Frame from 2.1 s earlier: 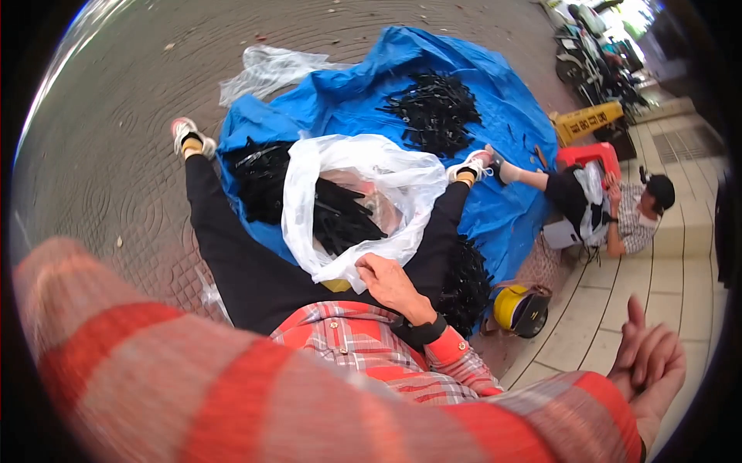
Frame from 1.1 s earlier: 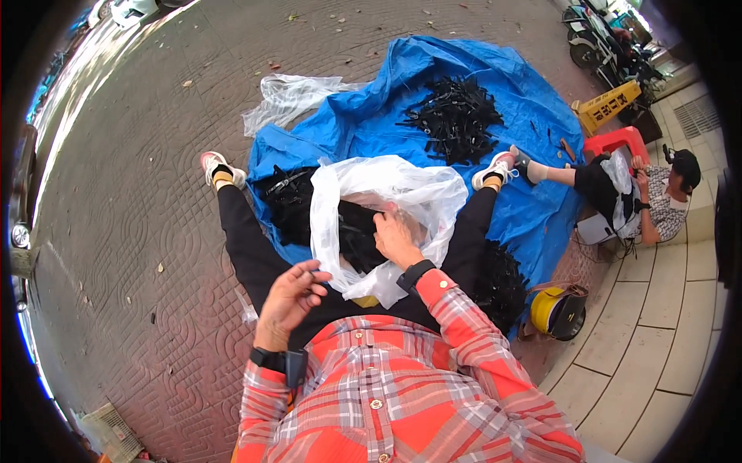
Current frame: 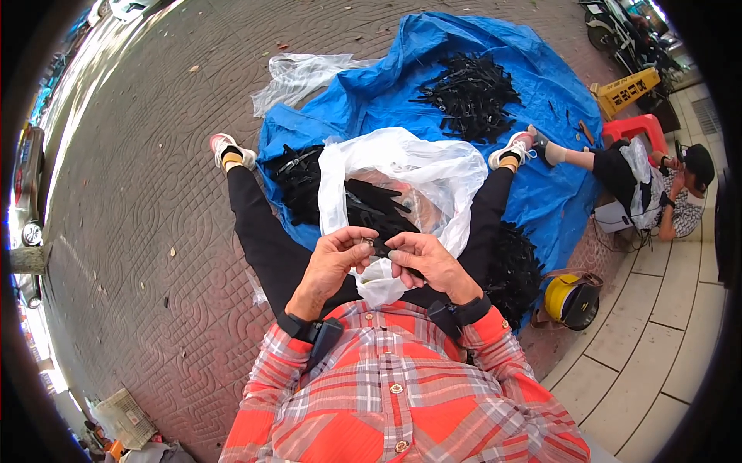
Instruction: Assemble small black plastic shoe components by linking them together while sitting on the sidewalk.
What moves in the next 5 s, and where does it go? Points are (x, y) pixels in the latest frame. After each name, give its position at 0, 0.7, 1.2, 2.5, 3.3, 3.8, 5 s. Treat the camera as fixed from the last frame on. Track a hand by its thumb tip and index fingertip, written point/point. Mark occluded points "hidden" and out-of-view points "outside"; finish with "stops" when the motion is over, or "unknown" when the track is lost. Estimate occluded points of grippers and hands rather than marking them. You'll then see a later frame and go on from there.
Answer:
black plastic shoe strap: (384, 249) (374, 259) (364, 246) (360, 252) (365, 250) hidden (392, 254)
small metal buckle: (370, 242) (368, 256) (377, 251) hidden hidden hidden (393, 253)
left hand: (367, 244)/(373, 233) (363, 261)/(370, 246) (373, 257)/(374, 243) (371, 263)/(374, 250) (378, 251)/(377, 246) (365, 247)/(361, 244) (386, 253)/(390, 251)
right hand: (393, 255)/(386, 250) (384, 261)/(379, 261) (383, 253)/(381, 259) (374, 262)/(372, 273) (361, 249)/(373, 238) (368, 241)/(379, 222) (400, 242)/(416, 224)

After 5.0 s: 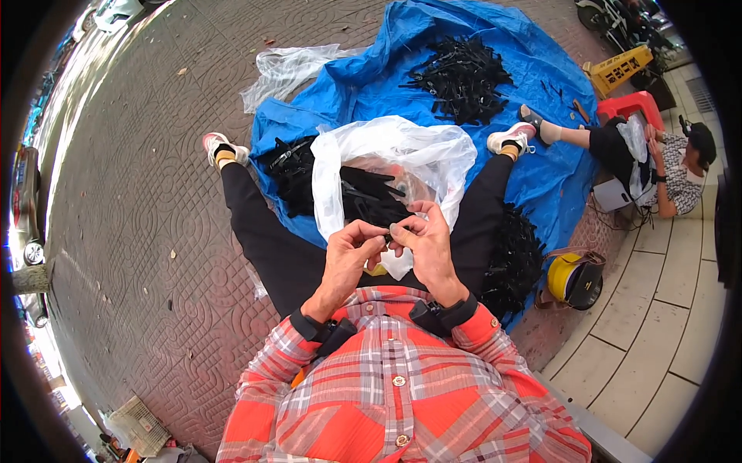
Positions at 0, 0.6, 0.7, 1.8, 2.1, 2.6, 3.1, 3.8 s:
black plastic shoe strap: (387, 238) (385, 240) (385, 240) (371, 248) (373, 233) hidden hidden (387, 224)
left hand: (381, 238)/(384, 235) (379, 241)/(380, 238) (379, 241)/(380, 238) (369, 252)/(375, 242) (376, 245)/(379, 231) (380, 240)/(376, 240) (401, 236)/(395, 233) (396, 238)/(391, 236)
right hand: (394, 226)/(410, 206) (394, 227)/(405, 211) (394, 227)/(405, 211) (385, 252)/(382, 229) (387, 241)/(389, 214) (374, 225)/(375, 212) (404, 220)/(413, 208) (397, 226)/(411, 215)

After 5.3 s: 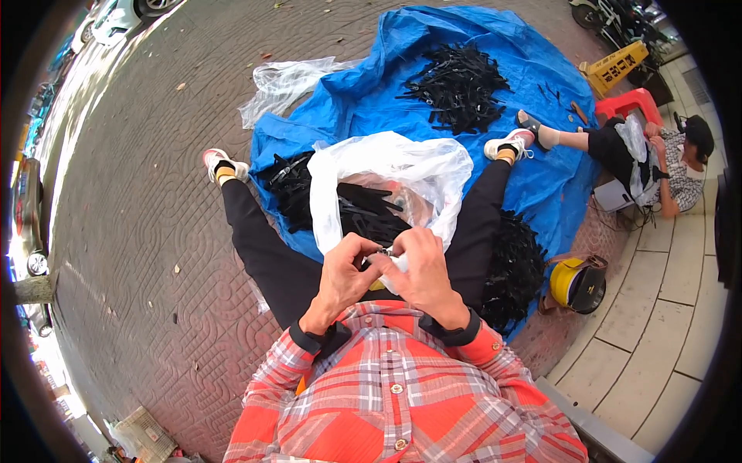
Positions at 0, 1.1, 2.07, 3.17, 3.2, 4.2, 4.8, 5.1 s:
black plastic shoe strap: (373, 258) (386, 262) (398, 264) (391, 278) (393, 276) (392, 271) (405, 279) (385, 286)
small metal buckle: (386, 251) (396, 255) hidden (400, 275) (402, 273) hidden (400, 283) (391, 284)
left hand: (384, 259)/(378, 251) (389, 266)/(381, 257) (391, 263)/(391, 282) (398, 282)/(399, 273) (397, 279)/(398, 270) (391, 278)/(384, 285) (390, 275)/(389, 297) (397, 294)/(385, 269)
right hand: (382, 254)/(396, 247) (399, 236)/(405, 253) (404, 236)/(403, 273) (423, 238)/(411, 279) (425, 237)/(410, 279) (394, 257)/(403, 273) (415, 255)/(414, 294) (397, 261)/(405, 285)

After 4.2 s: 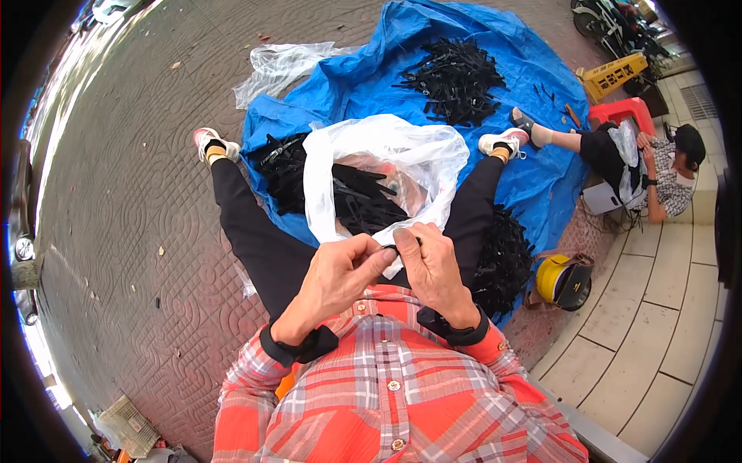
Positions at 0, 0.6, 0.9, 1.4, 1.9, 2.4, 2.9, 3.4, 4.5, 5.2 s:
black plastic shoe strap: (392, 249) (405, 258) (385, 265) (373, 236) (379, 255) (363, 268) (374, 306) hidden (367, 292) (367, 269)
small metal buckle: hidden (399, 261) (390, 262) (379, 251) (374, 252) (373, 279) (373, 306) hidden (366, 291) (381, 267)
left hand: (390, 256)/(382, 265) (390, 253)/(387, 276) (396, 274)/(386, 247) (380, 248)/(383, 245) (365, 251)/(366, 247) (364, 270)/(350, 273) (362, 308)/(357, 322) (370, 320)/(361, 326) (360, 312)/(352, 303) (381, 283)/(381, 266)
right hand: (396, 233)/(403, 253) (416, 233)/(414, 273) (399, 238)/(404, 265) (382, 257)/(384, 256) (373, 267)/(384, 247) (377, 281)/(374, 265) (376, 318)/(371, 298) (372, 316)/(367, 304) (366, 300)/(365, 273) (372, 284)/(367, 239)

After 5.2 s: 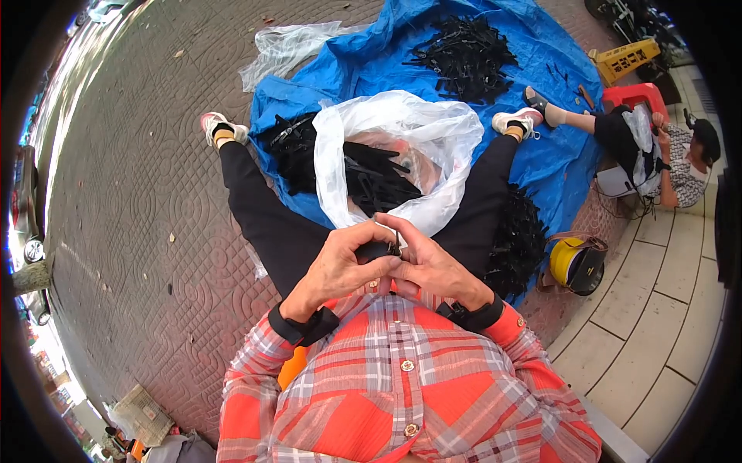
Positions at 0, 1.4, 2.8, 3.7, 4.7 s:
black plastic shoe strap: (380, 249) (472, 175) (580, 190) (581, 210) (472, 311)
left hand: (394, 263)/(395, 246) (366, 392)/(376, 402) (397, 330)/(391, 347) (381, 356)/(379, 363) (393, 271)/(402, 269)
right hand: (385, 264)/(380, 218) (469, 197)/(478, 171) (587, 187)/(586, 184) (594, 207)/(587, 205) (480, 312)/(478, 309)

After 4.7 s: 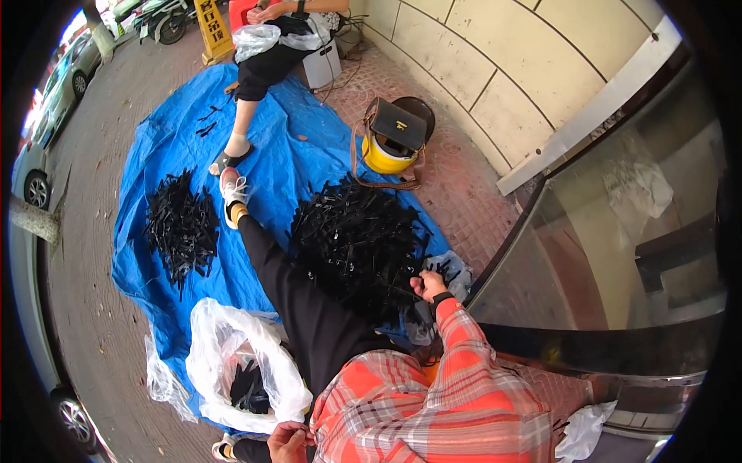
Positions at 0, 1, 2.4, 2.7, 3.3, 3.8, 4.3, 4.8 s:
black plastic shoe strap: (419, 281) (495, 198) hidden hidden hidden hidden hidden hidden
black plastic shoe strap: hidden hidden hidden (238, 368) (262, 403) (273, 421) (274, 434) (278, 442)
small metal buckle: hidden hidden (305, 445) (298, 439) (280, 438) (266, 432) (272, 432) (279, 437)
left hand: (302, 431)/(302, 426) (295, 422)/(295, 413) (308, 447)/(301, 443) (299, 441)/(292, 436) (283, 440)/(275, 436) (267, 436)/(260, 427) (278, 437)/(270, 428) (284, 443)/(274, 436)
right hand: (421, 272)/(418, 274) (484, 211)/(474, 213) (249, 369)/(241, 365) (242, 363)/(235, 359) (258, 401)/(250, 401) (277, 420)/(274, 417) (274, 430)/(274, 427) (281, 433)/(288, 433)

